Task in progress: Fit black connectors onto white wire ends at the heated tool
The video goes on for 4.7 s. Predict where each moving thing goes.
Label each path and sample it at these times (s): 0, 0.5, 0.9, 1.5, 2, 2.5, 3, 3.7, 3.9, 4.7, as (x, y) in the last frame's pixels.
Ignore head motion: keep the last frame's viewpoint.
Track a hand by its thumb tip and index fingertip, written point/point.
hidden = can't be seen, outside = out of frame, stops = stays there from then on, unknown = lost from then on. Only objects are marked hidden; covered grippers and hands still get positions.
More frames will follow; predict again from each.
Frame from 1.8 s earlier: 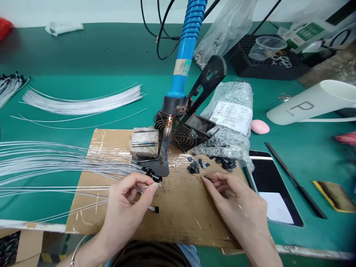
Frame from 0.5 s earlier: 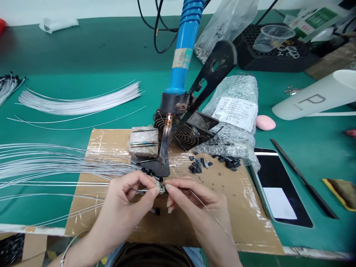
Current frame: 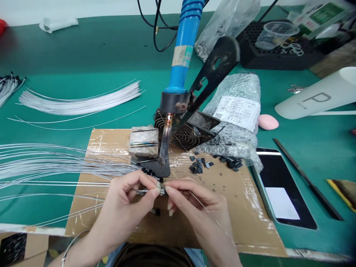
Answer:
thin silver solder wire: (210, 213) (206, 213) (201, 215) (196, 206) stops
small bunch of white wires: (86, 184) (87, 183) (88, 178) (88, 170) (87, 168) (87, 168) (86, 168) stops
small black connector: (165, 190) (167, 191) (166, 182) (164, 171) stops
left hand: (160, 189)/(158, 198) (160, 189)/(159, 197) (159, 181)/(158, 187) (156, 169)/(156, 173) stops
right hand: (166, 187)/(165, 188) (176, 182)/(166, 183) (189, 187)/(186, 199) (177, 180)/(180, 197) (176, 176)/(181, 193) (176, 176)/(181, 193) (175, 176)/(180, 193) stops

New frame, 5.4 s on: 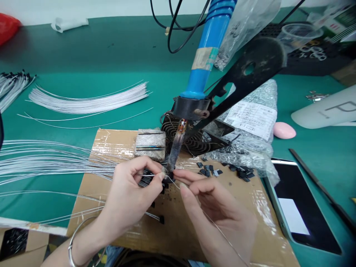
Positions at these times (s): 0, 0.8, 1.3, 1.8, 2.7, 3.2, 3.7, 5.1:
thin silver solder wire: (208, 218) (205, 221) (205, 221) (205, 221) (207, 222) (271, 200) (256, 195) hidden
left hand: (161, 173)/(164, 180) (163, 174)/(165, 181) (163, 175)/(165, 182) (163, 175)/(165, 182) (161, 176)/(163, 184) (129, 164)/(135, 165) (118, 109)/(125, 115) (83, 192)/(75, 207)
right hand: (182, 182)/(185, 201) (180, 184)/(183, 201) (180, 185)/(182, 200) (178, 185)/(180, 198) (182, 184)/(184, 197) (280, 184)/(245, 180) (261, 179)/(240, 184) unknown

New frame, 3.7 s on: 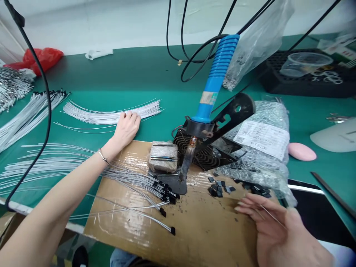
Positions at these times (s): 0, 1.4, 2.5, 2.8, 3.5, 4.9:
thin silver solder wire: (274, 217) hidden outside (224, 260) (228, 245) (218, 231)
small bunch of white wires: hidden (114, 193) (119, 186) (111, 183) (114, 187) (113, 200)
left hand: (135, 122)/(141, 127) (111, 188)/(106, 199) (141, 205)/(141, 206) (176, 228)/(182, 235) (179, 210)/(180, 216) (176, 211)/(175, 224)

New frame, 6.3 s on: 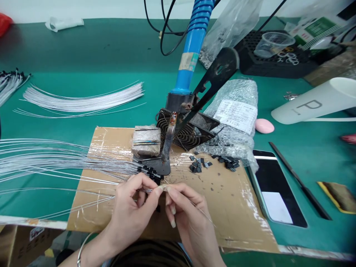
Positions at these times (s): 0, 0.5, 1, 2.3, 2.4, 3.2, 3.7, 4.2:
thin silver solder wire: (192, 203) (191, 206) (194, 205) (193, 203) (191, 204) (251, 206) (240, 215) (214, 212)
small black connector: hidden hidden hidden hidden (210, 164) (206, 165) (194, 177) (174, 184)
left hand: (157, 185)/(156, 197) (158, 185)/(157, 197) (157, 183)/(157, 194) (156, 185)/(156, 196) (155, 186)/(156, 196) (153, 184)/(155, 189) stops
right hand: (170, 187)/(164, 196) (169, 189)/(164, 192) (168, 189)/(163, 191) (169, 188)/(164, 196) (169, 188)/(163, 194) (209, 163)/(209, 164) (195, 177)/(201, 177) (173, 182)/(172, 180)

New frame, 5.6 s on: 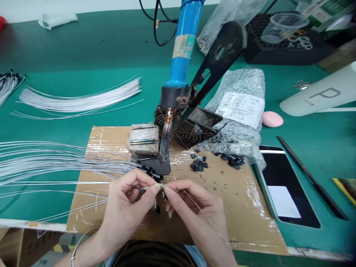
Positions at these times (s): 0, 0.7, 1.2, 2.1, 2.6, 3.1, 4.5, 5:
thin silver solder wire: (206, 216) (205, 215) (205, 215) (197, 209) (194, 203) (197, 199) stops
small bunch of white wires: (86, 183) (86, 181) (87, 180) (86, 171) (88, 166) stops
small black connector: (164, 192) (164, 190) (164, 190) (159, 173) (159, 166) (162, 163) stops
left hand: (156, 183)/(156, 192) (158, 189)/(157, 197) (159, 190)/(157, 197) (154, 175)/(154, 180) (155, 169)/(155, 175) (155, 165)/(155, 169) stops
right hand: (163, 186)/(163, 194) (164, 184)/(163, 189) (164, 185)/(163, 191) (184, 183)/(183, 202) (178, 179)/(180, 199) (176, 175)/(180, 191) stops

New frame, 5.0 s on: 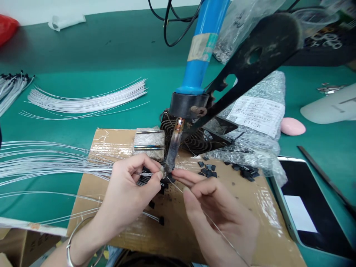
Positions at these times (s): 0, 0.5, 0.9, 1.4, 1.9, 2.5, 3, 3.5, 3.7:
thin silver solder wire: (210, 220) (209, 220) (209, 221) (209, 221) (207, 221) (206, 222) stops
right hand: (184, 186)/(187, 205) (183, 186)/(187, 206) (183, 186)/(186, 205) (183, 185)/(186, 204) (181, 186)/(184, 204) (181, 187)/(182, 203) (180, 188)/(182, 204) (177, 189)/(179, 202) (176, 189)/(179, 201)

